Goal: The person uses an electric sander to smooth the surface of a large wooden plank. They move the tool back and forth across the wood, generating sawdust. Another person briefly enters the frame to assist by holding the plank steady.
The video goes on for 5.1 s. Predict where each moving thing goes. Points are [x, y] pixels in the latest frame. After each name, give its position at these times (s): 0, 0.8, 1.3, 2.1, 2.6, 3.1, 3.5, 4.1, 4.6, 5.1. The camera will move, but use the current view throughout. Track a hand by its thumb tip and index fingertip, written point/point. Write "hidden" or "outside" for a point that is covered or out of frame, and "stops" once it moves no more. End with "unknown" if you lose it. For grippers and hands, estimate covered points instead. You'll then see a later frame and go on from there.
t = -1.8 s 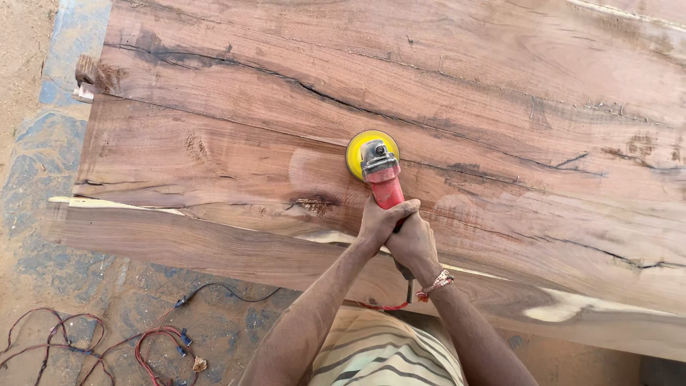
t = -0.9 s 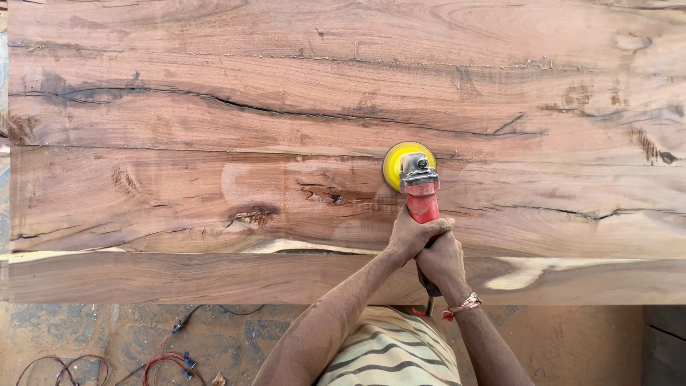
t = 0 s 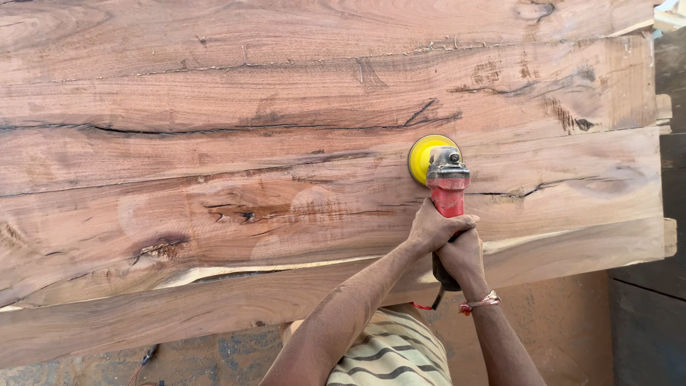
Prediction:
red electric sander with yellow disc: [447, 188] [341, 196] [278, 178] [513, 182] [484, 202] [358, 202] [370, 212] [531, 177] [489, 201] [535, 217]
left hand: [476, 221]/[451, 208] [367, 225]/[350, 210] [313, 196]/[304, 194] [546, 215]/[498, 201] [505, 241]/[463, 219] [383, 233]/[363, 220] [405, 234]/[383, 221] [569, 211]/[528, 200] [531, 231]/[491, 217] [579, 249]/[532, 230]
right hand: [433, 235]/[444, 231] [332, 249]/[348, 240] [297, 232]/[312, 218] [496, 228]/[503, 226] [455, 245]/[460, 244] [349, 254]/[361, 249] [369, 260]/[384, 247] [514, 225]/[522, 225] [487, 253]/[491, 243] [524, 261]/[530, 252]

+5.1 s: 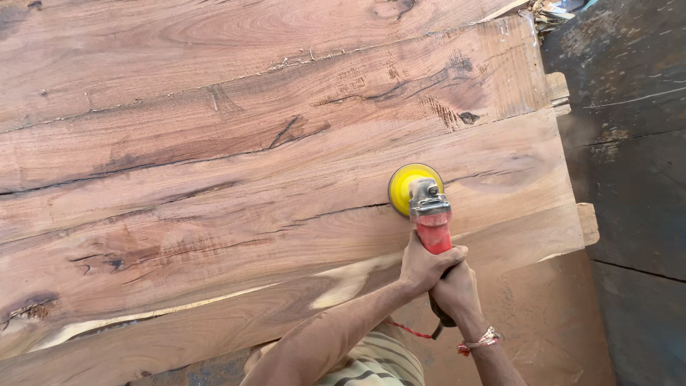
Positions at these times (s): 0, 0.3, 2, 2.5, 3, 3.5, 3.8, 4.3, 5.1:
red electric sander with yellow disc: [432, 222] [469, 221] [257, 238] [217, 259] [258, 286] [246, 280] [238, 289] [227, 296] [206, 301]
left hand: [462, 252]/[433, 235] [484, 258]/[445, 235] [261, 281]/[253, 257] unknown
right hand: [425, 268]/[437, 257] [440, 263]/[445, 262] [218, 245]/[236, 225] [174, 272]/[194, 245] [214, 287]/[225, 257] [284, 313]/[282, 281] [288, 321]/[297, 299] [275, 330]/[283, 306] [246, 337]/[257, 310]

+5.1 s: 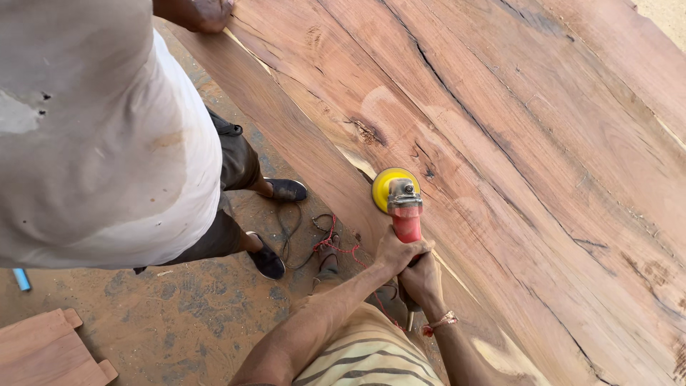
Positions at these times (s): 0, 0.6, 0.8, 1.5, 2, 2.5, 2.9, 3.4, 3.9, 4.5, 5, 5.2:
red electric sander with yellow disc: [405, 214] [430, 210] [442, 220] [399, 191] [429, 187] [465, 222] [446, 200] [396, 125] [440, 178] [489, 232] [427, 206] [379, 199]
left hand: [430, 245]/[405, 232] [450, 242]/[429, 231] [460, 253]/[436, 237] [424, 216]/[409, 212] [452, 212]/[434, 208] [480, 254]/[455, 234] [462, 233]/[439, 216] [419, 150]/[404, 148] [461, 205]/[440, 197] [505, 270]/[476, 248] [449, 239]/[428, 222] [411, 225]/[397, 211]
right hand: [396, 258]/[409, 255] [414, 249]/[425, 258] [423, 257]/[432, 264] [393, 232]/[406, 234] [417, 225]/[427, 226] [440, 254]/[449, 256] [423, 239]/[434, 241] [385, 169]/[400, 173] [420, 217]/[435, 218] [458, 266]/[467, 274] [404, 247]/[425, 241] [371, 246]/[396, 236]

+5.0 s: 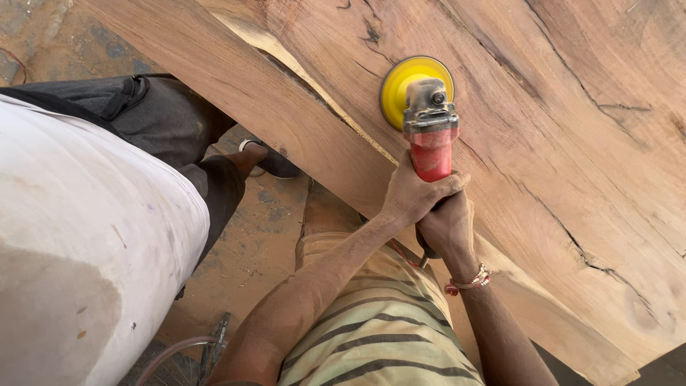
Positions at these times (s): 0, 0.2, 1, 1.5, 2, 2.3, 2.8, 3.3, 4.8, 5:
red electric sander with yellow disc: [430, 142] [372, 146] [483, 231] [428, 200] [500, 255] [413, 169] [518, 236] [487, 227] [553, 311] [535, 278]
left hand: [463, 181]/[432, 159] [417, 176]/[396, 156] [486, 271]/[458, 237] [453, 239]/[432, 217] [493, 296]/[467, 255] [441, 209]/[423, 198] [530, 282]/[497, 247] [492, 268]/[464, 233] [563, 367]/[531, 320] [554, 338]/[522, 293]
right hand: [409, 196]/[432, 181] [373, 203]/[397, 183] [441, 259]/[452, 259] [407, 244]/[423, 240] [450, 274]/[457, 274] [396, 220]/[418, 213] [477, 266]/[485, 271] [448, 258]/[455, 260] [502, 337]/[510, 331] [487, 314]/[501, 303]

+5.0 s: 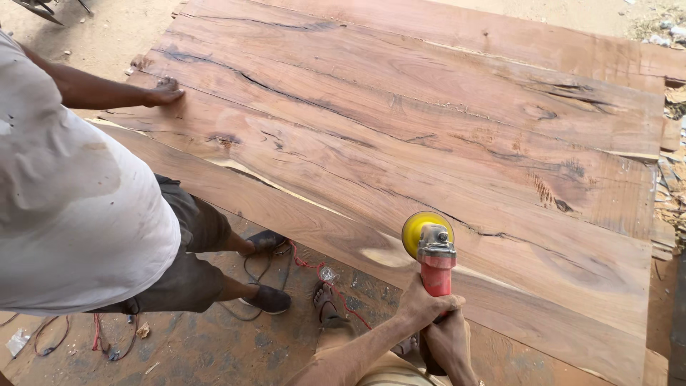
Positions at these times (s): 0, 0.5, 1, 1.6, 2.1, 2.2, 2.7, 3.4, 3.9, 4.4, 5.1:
red electric sander with yellow disc: [436, 264] [387, 217] [369, 197] [326, 188] [305, 193] [308, 191] [314, 177] [307, 156] [299, 112] [335, 109] [394, 124]
left hand: [460, 303]/[435, 283] [403, 247]/[388, 236] [382, 222]/[371, 216] [343, 202]/[332, 204] [323, 206]/[314, 208] [324, 205]/[316, 207] [327, 191]/[320, 193] [322, 166]/[317, 170] [311, 127]/[312, 135] [343, 126]/[343, 134] [406, 145]/[398, 151]
right hand: [418, 315]/[437, 307] [373, 266]/[394, 261] [355, 248]/[374, 237] [330, 242]/[340, 214] [313, 243]/[324, 216] [315, 243]/[322, 216] [314, 228]/[330, 208] [303, 197]/[322, 189] [289, 153]/[307, 148] [318, 151]/[340, 146] [376, 167]/[392, 168]

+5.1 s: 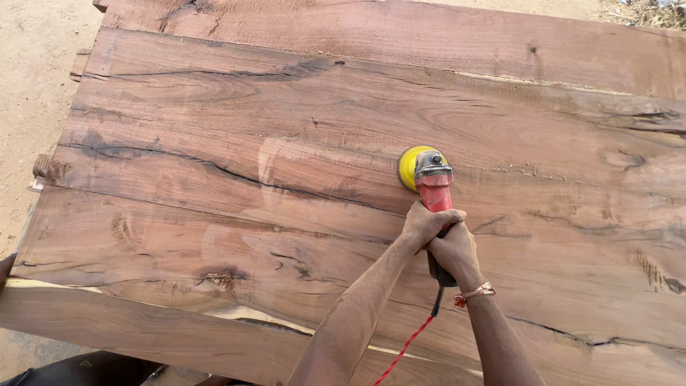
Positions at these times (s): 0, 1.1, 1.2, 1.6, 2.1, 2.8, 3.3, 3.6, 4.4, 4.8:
red electric sander with yellow disc: [434, 183] [484, 187] [458, 178] [300, 160] [333, 140] [414, 171] [294, 156] [340, 147] [325, 171] [383, 181]
left hand: [461, 215]/[445, 215] [503, 222]/[480, 215] [477, 214]/[458, 208] [327, 178]/[324, 183] [359, 161]/[353, 171] [431, 205]/[421, 205] [321, 172]/[321, 176] [362, 169]/[356, 175] [348, 190]/[345, 194] [406, 209]/[393, 209]
right hand: [423, 240]/[439, 234] [457, 234]/[473, 234] [435, 230]/[451, 229] [310, 209]/[325, 202] [330, 193]/[347, 185] [393, 220]/[407, 221] [305, 207]/[322, 196] [335, 200]/[354, 192] [324, 223]/[344, 213] [373, 233]/[388, 232]

